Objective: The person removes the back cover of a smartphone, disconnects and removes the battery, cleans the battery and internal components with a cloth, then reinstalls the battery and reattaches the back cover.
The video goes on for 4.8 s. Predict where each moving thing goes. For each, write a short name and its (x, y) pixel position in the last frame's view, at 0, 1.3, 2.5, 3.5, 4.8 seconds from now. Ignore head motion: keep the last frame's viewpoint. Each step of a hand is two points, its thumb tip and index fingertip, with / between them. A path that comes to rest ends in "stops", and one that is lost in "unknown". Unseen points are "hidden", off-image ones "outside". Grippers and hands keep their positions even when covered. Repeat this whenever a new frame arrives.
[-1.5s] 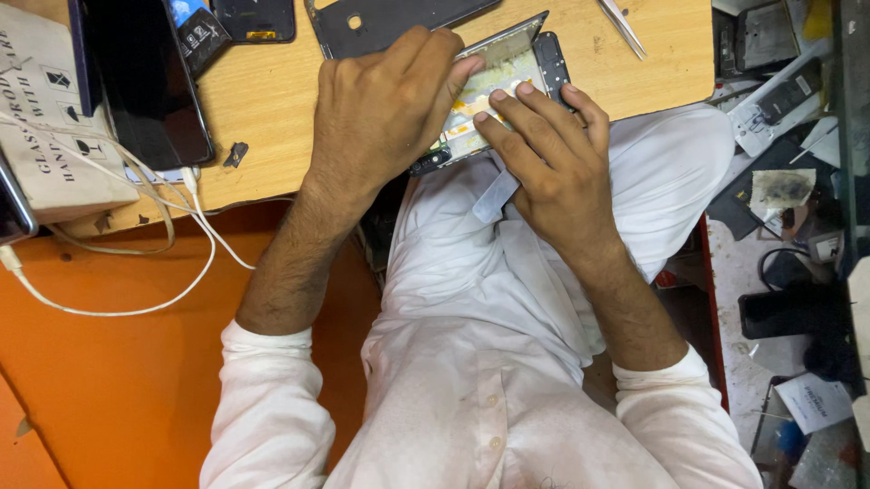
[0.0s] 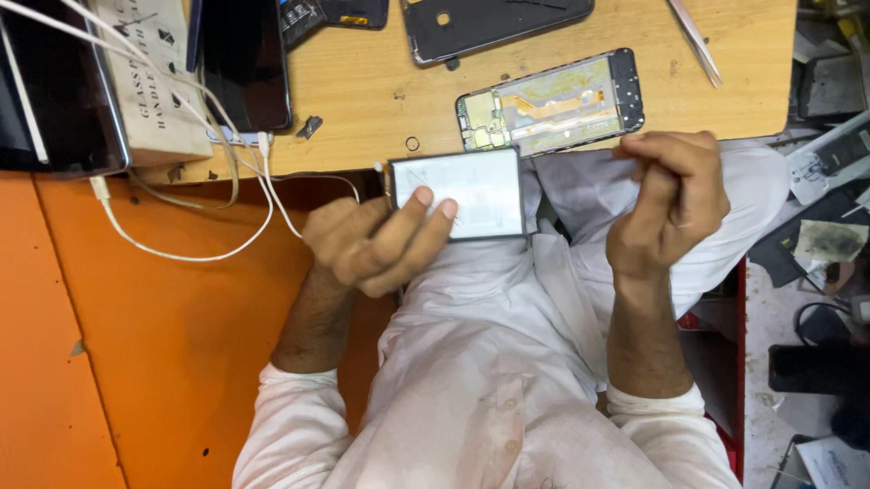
black-edged phone battery with white label: (457, 196) (450, 221) (387, 121) (404, 88) (421, 150)
left hand: (433, 201)/(454, 198) (447, 216)/(449, 201) (368, 98)/(317, 49) (363, 63)/(346, 58) (345, 75)/(331, 62)
right hand: (643, 137)/(631, 125) (496, 211)/(496, 203) (792, 74)/(810, 55) outside outside

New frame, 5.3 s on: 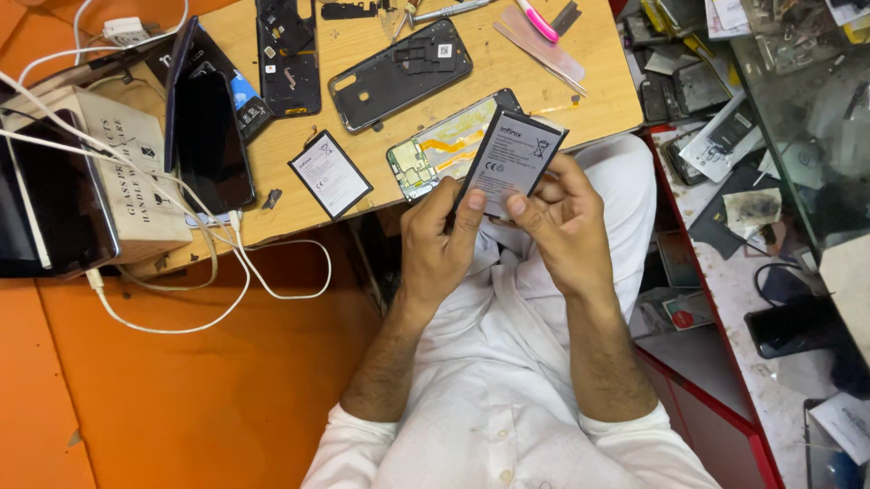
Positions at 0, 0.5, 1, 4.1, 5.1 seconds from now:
phone battery with green pull tab: (513, 163) (496, 175) (457, 241) (511, 112) (511, 112)
blue-grey cleaning cloth: hidden hidden hidden (635, 261) (601, 261)
small squeeze bottle with nozzle: hidden hidden hidden (379, 17) (470, 52)
left hand: (480, 194)/(473, 200) (463, 210)/(485, 215) (437, 236)/(479, 216) (396, 16)/outside (470, 73)/(490, 33)
right hand: (512, 198)/(517, 158) (499, 218)/(495, 218) (485, 266)/(493, 271) (706, 227)/(695, 244) (641, 208)/(636, 221)

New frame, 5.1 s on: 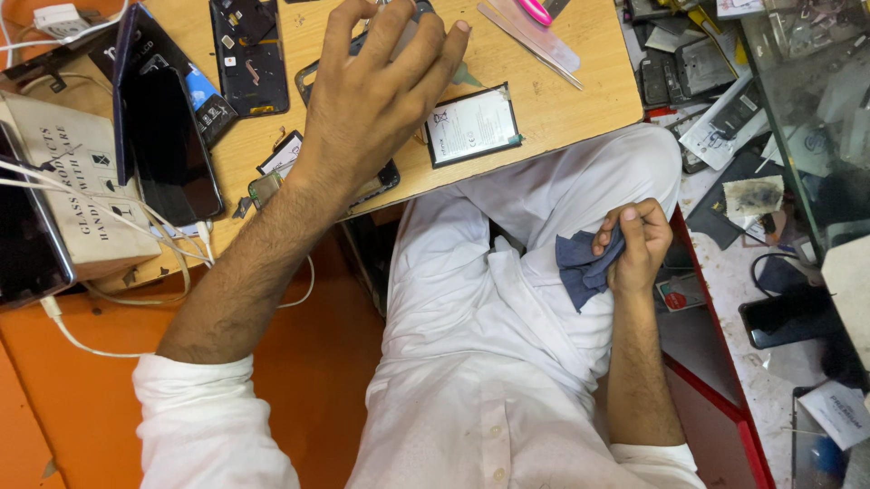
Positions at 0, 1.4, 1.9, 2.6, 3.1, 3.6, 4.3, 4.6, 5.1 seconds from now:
phone battery with green pull tab: (472, 125) (472, 125) (472, 125) (435, 124) (438, 124) (440, 127) (439, 122) stops
blue-grey cleaning cloth: (589, 264) (594, 267) (591, 247) (496, 168) (495, 161) (497, 155) (501, 159) (498, 146) (497, 150)
small squeeze bottle with nozzle: (424, 49) hidden (356, 2) hidden hidden hidden hidden hidden hidden
right hand: (632, 206)/(626, 219) (641, 207)/(633, 221) (619, 197)/(625, 193) (498, 143)/(476, 114) (499, 139)/(480, 115) (503, 147)/(482, 121) (508, 145)/(484, 116) (502, 149)/(479, 121) (505, 140)/(479, 115)

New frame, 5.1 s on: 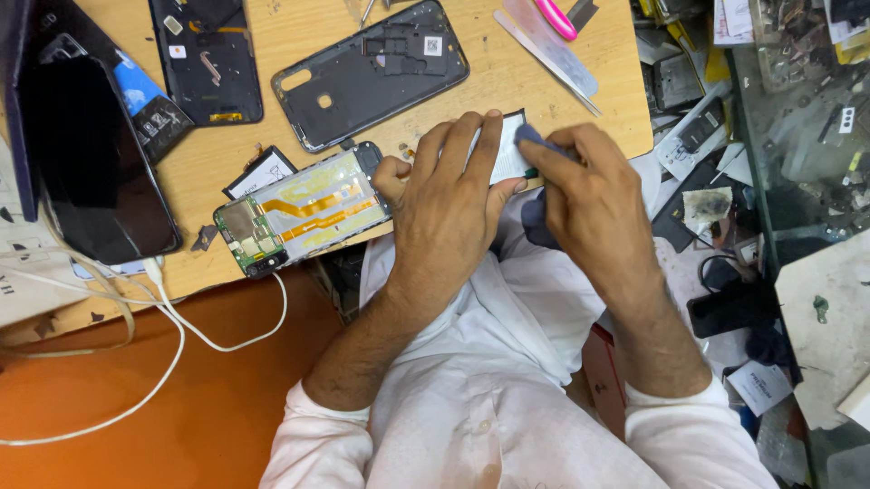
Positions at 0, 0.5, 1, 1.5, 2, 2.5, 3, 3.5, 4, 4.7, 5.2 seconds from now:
blue-grey cleaning cloth: (538, 177) (538, 186) (544, 188) (548, 184) (589, 249) (546, 237) (622, 289) (606, 299) (621, 290) (615, 283) (614, 282)
left hand: (524, 188)/(492, 116) (522, 192)/(491, 119) (528, 190)/(496, 115) (527, 193)/(496, 117) (528, 198)/(497, 120) (560, 291)/(558, 271) (613, 241)/(597, 225) unknown
right hand: (547, 166)/(523, 137) (542, 158)/(517, 129) (558, 180)/(535, 149) (552, 194)/(525, 155) (645, 199)/(631, 184) (578, 290)/(571, 274) (722, 290)/(670, 273) (687, 254)/(667, 240) (675, 250)/(667, 245) (664, 248)/(660, 245) (665, 248)/(662, 247)

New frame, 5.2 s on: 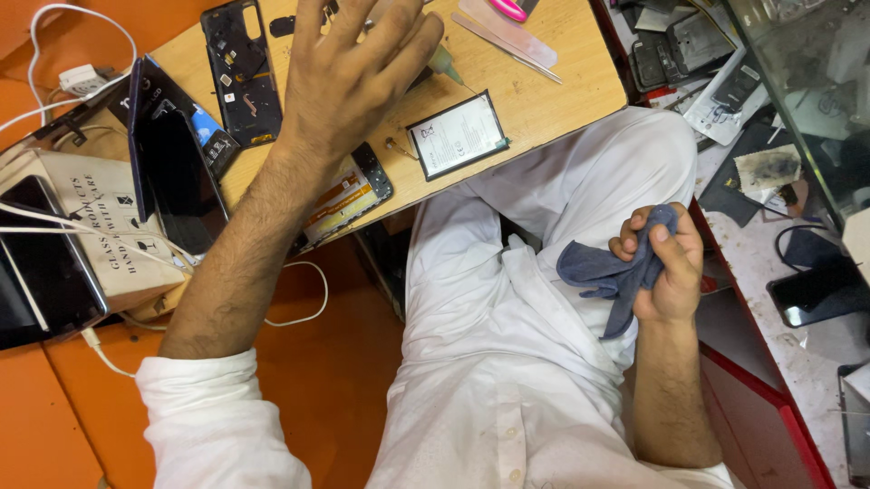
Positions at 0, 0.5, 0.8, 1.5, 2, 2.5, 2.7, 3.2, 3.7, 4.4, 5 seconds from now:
phone battery with green pull tab: (457, 134) (457, 134) (457, 134) (457, 134) (441, 156) (434, 153) (438, 156) (438, 161) (437, 154) stops
blue-grey cleaning cloth: (616, 270) (618, 277) (618, 284) (523, 153) (470, 133) (479, 158) (455, 107) (453, 117) (480, 150) (492, 167) (484, 162)
small squeeze bottle with nozzle: (419, 43) outside (386, 8) (323, 57) (323, 57) hidden hidden hidden hidden hidden hidden
left hand: (406, 50)/(413, 26) (405, 14)/outside unknown
right hand: (660, 229)/(660, 229) (662, 233)/(659, 231) (665, 239)/(659, 235) (523, 161)/(519, 138) (486, 154)/(460, 134) (490, 177)/(462, 154) (479, 141)/(449, 117) (475, 144)/(443, 120) (492, 173)/(469, 155) (494, 173)/(481, 160) (489, 163)/(474, 156)

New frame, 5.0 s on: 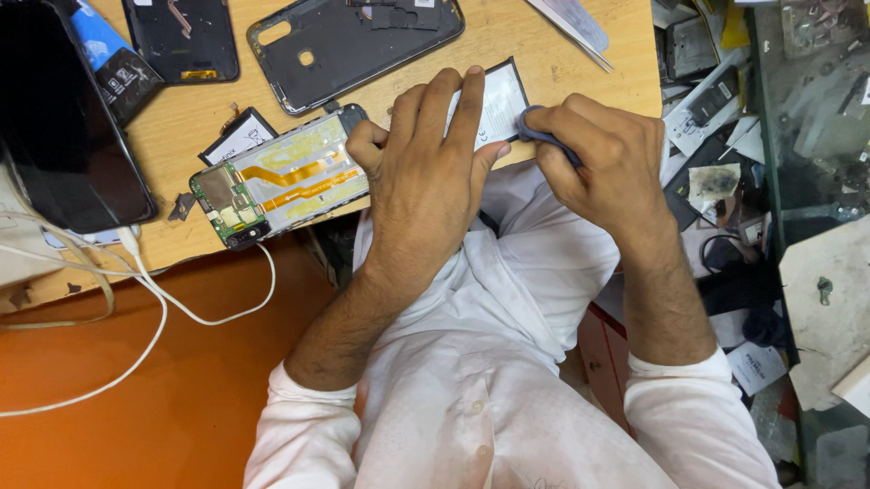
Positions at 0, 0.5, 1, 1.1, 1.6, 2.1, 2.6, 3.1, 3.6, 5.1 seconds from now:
blue-grey cleaning cloth: (541, 132) (534, 129) (538, 122) (531, 121) (533, 116) (537, 144) (545, 149) (548, 107) (554, 124) (601, 250)
right hand: (545, 134)/(532, 121) (547, 135)/(527, 129) (554, 124)/(533, 117) (548, 126)/(531, 122) (557, 128)/(538, 120) (540, 164)/(523, 135) (544, 171)/(526, 139) (552, 148)/(535, 112) (551, 159)/(540, 132) (633, 189)/(618, 202)

